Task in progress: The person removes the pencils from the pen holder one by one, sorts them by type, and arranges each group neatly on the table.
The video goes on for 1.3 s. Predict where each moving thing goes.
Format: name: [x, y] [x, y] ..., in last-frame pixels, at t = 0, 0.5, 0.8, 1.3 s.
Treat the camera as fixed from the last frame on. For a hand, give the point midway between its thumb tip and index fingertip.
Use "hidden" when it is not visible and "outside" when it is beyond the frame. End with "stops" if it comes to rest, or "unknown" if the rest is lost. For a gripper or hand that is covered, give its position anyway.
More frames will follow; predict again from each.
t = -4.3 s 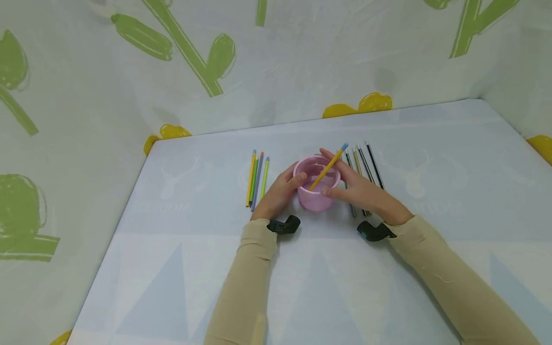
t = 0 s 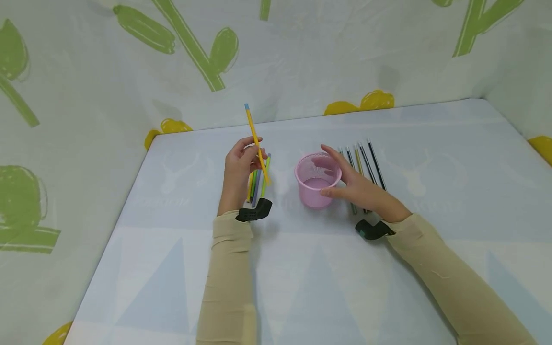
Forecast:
yellow pencil with blue cap: hidden [250, 159] [247, 166] [250, 173]

